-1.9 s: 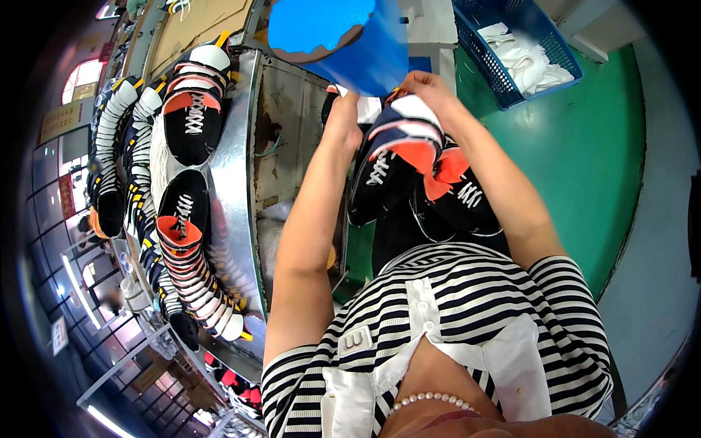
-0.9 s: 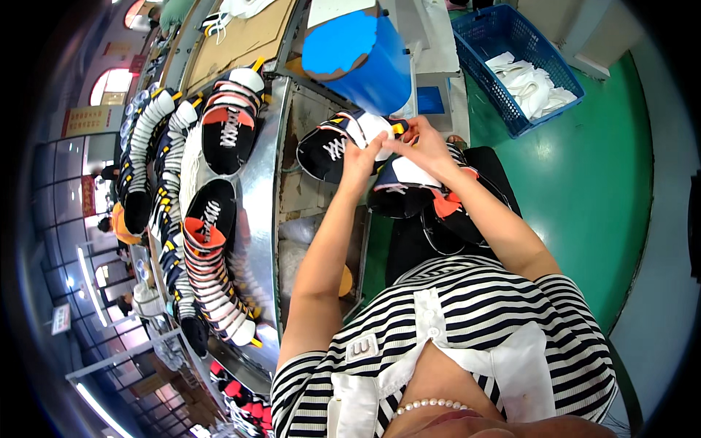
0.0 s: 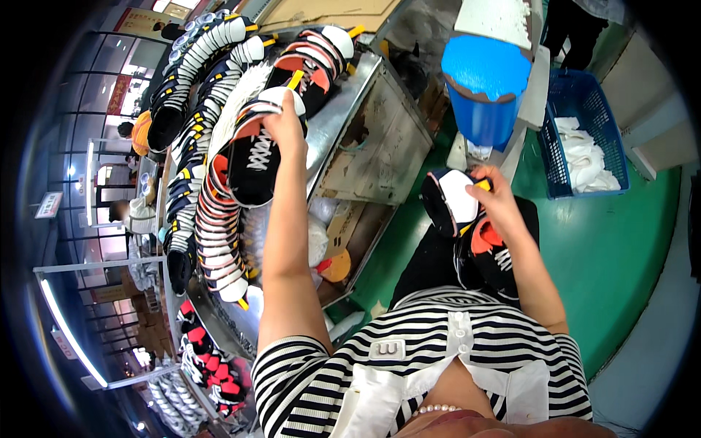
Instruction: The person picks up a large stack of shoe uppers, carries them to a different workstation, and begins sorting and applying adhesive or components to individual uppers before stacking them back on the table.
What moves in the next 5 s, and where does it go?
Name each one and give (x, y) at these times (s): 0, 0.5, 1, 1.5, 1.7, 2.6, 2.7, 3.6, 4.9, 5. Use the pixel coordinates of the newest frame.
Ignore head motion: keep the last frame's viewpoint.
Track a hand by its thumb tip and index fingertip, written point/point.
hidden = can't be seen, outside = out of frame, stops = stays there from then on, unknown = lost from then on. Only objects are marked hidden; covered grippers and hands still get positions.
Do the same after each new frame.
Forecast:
short nested stack of shoe uppers: (493, 250) (493, 250) (493, 250) (493, 230) (494, 239) (495, 185) (484, 243) stops
small bunch of shoe uppers: (263, 142) (313, 119) (313, 119) (313, 119) hidden hidden hidden hidden hidden hidden
black shoe upper with yellow tab: (451, 201) (458, 187) (443, 143) (386, 178) (282, 174) hidden hidden hidden hidden hidden
small bunch of shoe uppers: hidden hidden hidden hidden hidden hidden (495, 208) (437, 149) (420, 148) (424, 143)
black shoe upper with yellow tab: hidden hidden hidden hidden hidden hidden hidden (476, 211) (473, 200) (471, 198)
left hand: (293, 92)/(287, 88) (403, 162)/(405, 164) (465, 140)/(468, 141) (397, 166)/(398, 159) (315, 146)/(311, 138) (513, 176)/(530, 171) (511, 179)/(529, 173) (467, 158)/(468, 156) (465, 156)/(462, 143) (465, 151)/(462, 138)
right hand: (471, 187)/(476, 177) (498, 173)/(497, 171) (488, 143)/(488, 146) (495, 220)/(492, 196) (498, 222)/(495, 203) (523, 219)/(552, 177) (535, 226)/(570, 181) (488, 151)/(487, 156) stops

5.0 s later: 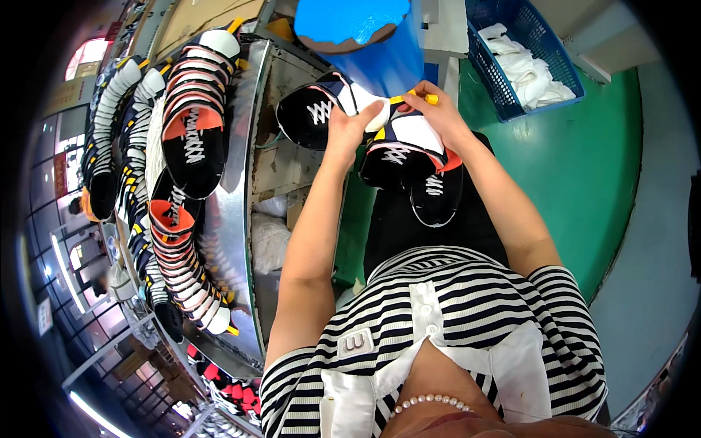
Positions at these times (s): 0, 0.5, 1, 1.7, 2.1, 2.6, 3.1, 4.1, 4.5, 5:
short nested stack of shoe uppers: (437, 193) (437, 193) (437, 193) (437, 193) (437, 193) (438, 160) (448, 175) (438, 194) (413, 144) (445, 131)
small bunch of shoe uppers: (332, 112) (350, 109) (199, 168) (188, 176) (188, 176) hidden hidden hidden hidden hidden
black shoe upper with yellow tab: (403, 151) (404, 152) (394, 168) (345, 149) (377, 108) (230, 196) (197, 187) stops
left hand: (379, 105)/(373, 91) (349, 91)/(356, 87) (195, 119)/(182, 127) (382, 137)/(384, 134) (371, 84)/(381, 81) (240, 172)/(237, 163) (226, 149)/(216, 154) (377, 131)/(386, 133) (381, 93)/(385, 87) (375, 137)/(380, 135)
right hand: (408, 93)/(407, 100) (413, 74)/(408, 79) (428, 128)/(424, 123) (403, 126)/(400, 124) (415, 81)/(413, 84) (438, 146)/(432, 112) (463, 137)/(462, 107) (425, 135)/(434, 122) (411, 91)/(412, 93) (474, 76)/(470, 87)

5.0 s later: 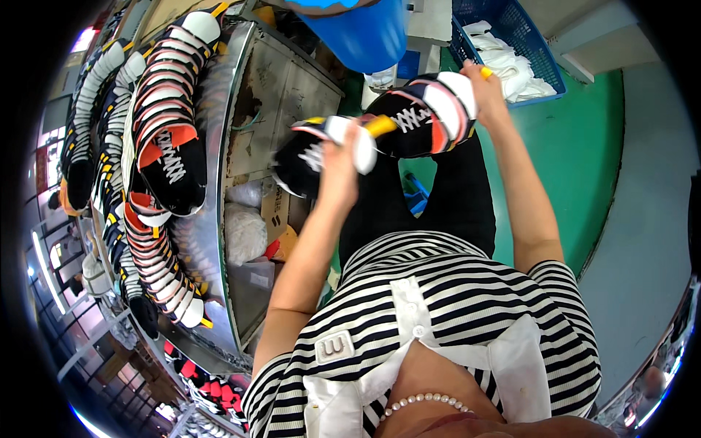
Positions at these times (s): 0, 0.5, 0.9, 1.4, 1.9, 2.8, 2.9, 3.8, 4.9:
long nested stack of shoe uppers: (160, 268) (160, 268) (160, 268) (160, 268) (160, 268) (160, 268) (160, 268) (160, 268) (125, 323)
nested stack of orange-lined shoe uppers: (168, 107) (168, 107) (168, 107) (168, 107) (168, 107) (168, 107) (168, 107) (148, 154) (159, 130)
short nested stack of shoe uppers: (427, 113) (415, 142) (396, 112) (407, 117) (306, 125) (198, 250) (190, 259) hidden hidden
left hand: (355, 118)/(359, 116) (373, 99)/(370, 95) (359, 78)/(358, 71) (322, 123)/(319, 119) (365, 98)/(346, 92) (224, 214)/(209, 207) (210, 224)/(193, 219) (189, 147)/(169, 154) (208, 354)/(185, 355)
right hand: (458, 64)/(453, 75) (399, 99)/(407, 83) (391, 75)/(394, 81) (428, 63)/(427, 78) (385, 82)/(387, 81) (343, 112)/(341, 115) (325, 115)/(323, 117) (129, 178)/(120, 167) (111, 287)/(88, 269)

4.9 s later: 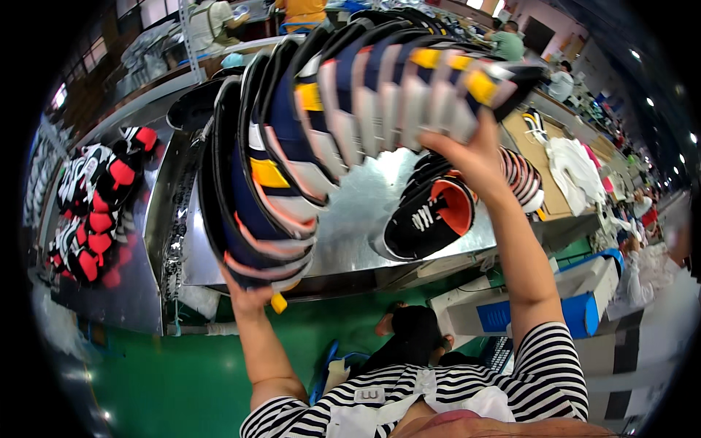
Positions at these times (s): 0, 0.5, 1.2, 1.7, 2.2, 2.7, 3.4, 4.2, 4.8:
long nested stack of shoe uppers: (329, 120) (569, 338) (531, 426) (484, 399) (451, 375) (465, 375) (466, 374) (481, 379) (481, 379)
small bunch of shoe uppers: hidden hidden hidden hidden hidden hidden (454, 365) (475, 314) (501, 321)
left hand: (273, 289)/(223, 223) outside/(571, 327) outside (495, 350)/(462, 341) (461, 351)/(458, 343) (473, 378)/(455, 371) (476, 341)/(479, 360) (456, 331)/(463, 321) (497, 338)/(503, 332)
right hand: (423, 137)/(445, 98) (560, 360)/(556, 340) (527, 411)/(520, 398) (528, 406)/(513, 399) (478, 363)/(458, 375) (500, 386)/(498, 378) (490, 376)/(493, 373) (513, 319)/(514, 315) (511, 336)/(509, 332)

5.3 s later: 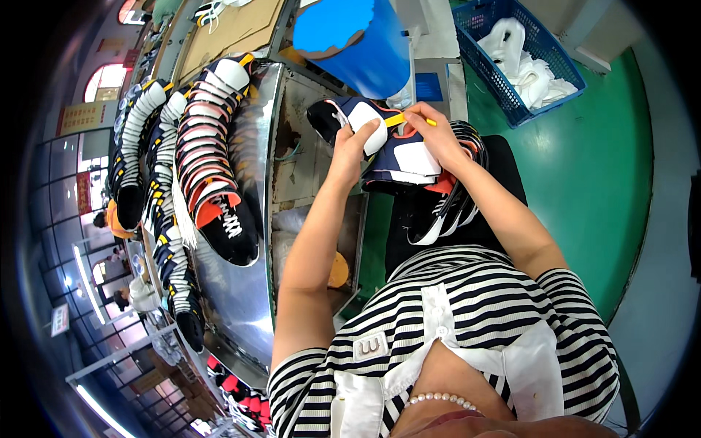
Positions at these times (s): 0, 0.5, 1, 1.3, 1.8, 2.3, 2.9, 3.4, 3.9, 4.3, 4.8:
long nested stack of shoe uppers: (451, 186) (451, 186) (451, 186) (451, 186) (451, 186) (451, 186) (451, 186) (451, 186) (439, 176) (450, 176) (429, 160)
small bunch of shoe uppers: (372, 137) (403, 136) (374, 171) (370, 156) (376, 134) (383, 140) (342, 148) (363, 125) (247, 281) (222, 248) (214, 250)
left hand: (375, 123)/(379, 122) (376, 92)/(381, 90) (355, 176)/(355, 172) (358, 153)/(352, 144) (378, 111)/(373, 100) (336, 107)/(342, 104) (378, 129)/(363, 114) (370, 106)/(372, 106) (258, 259)/(244, 255) (202, 205)/(200, 222) (274, 197)/(266, 196)
right hand: (407, 114)/(403, 118) (410, 95)/(410, 100) (425, 96)/(421, 112) (431, 98)/(422, 105) (405, 100)/(408, 105) (411, 79)/(411, 90) (401, 110)/(404, 110) (407, 88)/(408, 90) (456, 158)/(450, 132) (461, 166)/(452, 135) (444, 135)/(448, 107)

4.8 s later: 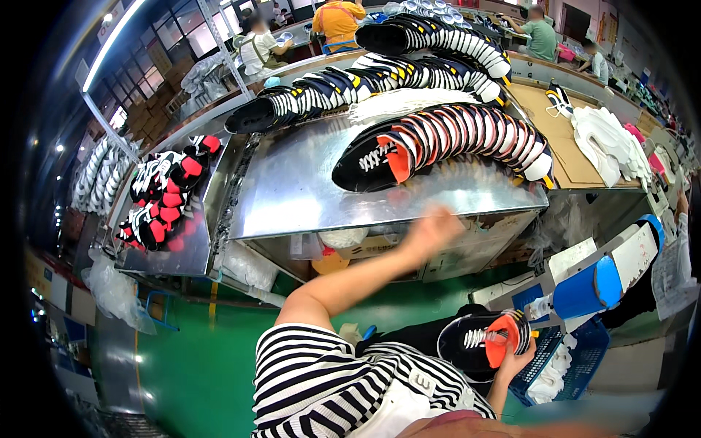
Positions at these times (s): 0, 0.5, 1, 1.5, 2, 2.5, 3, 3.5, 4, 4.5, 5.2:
long nested stack of shoe uppers: (491, 339) (493, 365) (493, 365) (493, 365) (493, 365) (493, 365) (493, 365) (493, 365) (493, 365) (493, 365) (490, 346)
small bunch of shoe uppers: hidden (485, 300) (488, 301) (507, 307) (496, 314) (505, 291) (504, 321) (490, 299) (510, 275) (497, 286) (342, 166)
left hand: (458, 231)/(452, 220) (506, 323)/(508, 314) (507, 272)/(503, 272) (533, 295)/(528, 297) (506, 297)/(506, 295) (523, 301)/(521, 290) (532, 284)/(533, 289) (512, 323)/(516, 307) (527, 298)/(531, 284) (517, 269)/(514, 270) (376, 158)/(368, 146)
right hand: (511, 343)/(532, 338) (530, 326)/(534, 317) (523, 313)/(519, 313) (536, 312)/(532, 314) (548, 341)/(538, 338) (524, 317)/(527, 319) (543, 307)/(535, 312) (534, 313)/(522, 311) (540, 311)/(533, 312) (527, 321)/(526, 324) (509, 349)/(519, 347)

